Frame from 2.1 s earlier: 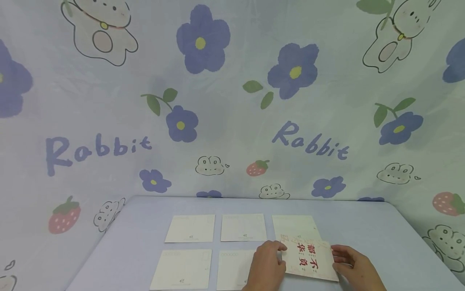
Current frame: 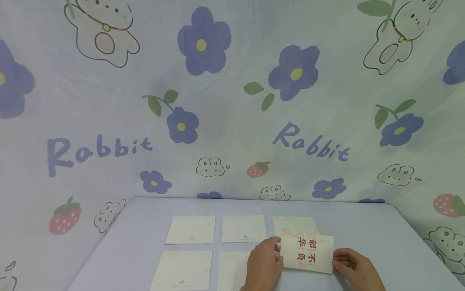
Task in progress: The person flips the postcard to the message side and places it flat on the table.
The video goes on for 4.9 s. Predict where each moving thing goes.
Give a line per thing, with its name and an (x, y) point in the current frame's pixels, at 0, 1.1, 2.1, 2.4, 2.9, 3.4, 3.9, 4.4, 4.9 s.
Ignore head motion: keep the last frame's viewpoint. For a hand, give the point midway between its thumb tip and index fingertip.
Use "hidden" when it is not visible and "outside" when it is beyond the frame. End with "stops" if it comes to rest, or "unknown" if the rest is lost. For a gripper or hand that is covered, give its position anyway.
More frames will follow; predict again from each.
postcard with red Chinese characters and white back: (307, 252) (308, 251) (311, 251) (311, 251) (311, 253) (313, 254) (313, 257) (313, 261) (315, 262)
left hand: (274, 251) (274, 251) (275, 253) (276, 254) (276, 254) (276, 255) (276, 254) (278, 257) (279, 260)
right hand: (326, 260) (329, 258) (330, 252) (331, 252) (330, 253) (329, 256) (325, 257) (325, 259) (328, 260)

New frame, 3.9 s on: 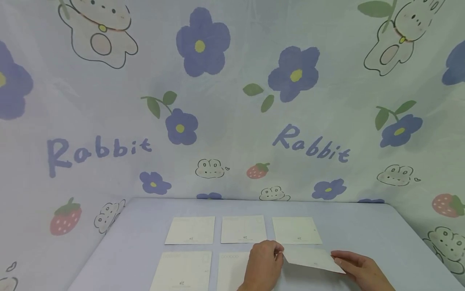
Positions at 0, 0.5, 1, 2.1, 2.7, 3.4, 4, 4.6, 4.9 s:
postcard with red Chinese characters and white back: (312, 259) (313, 262) (314, 263) (312, 266) (310, 268) stops
left hand: (276, 256) (277, 259) (278, 262) (280, 264) (277, 266) (276, 270) (281, 275) stops
right hand: (324, 258) (325, 260) (327, 261) (325, 263) (325, 266) (325, 268) stops

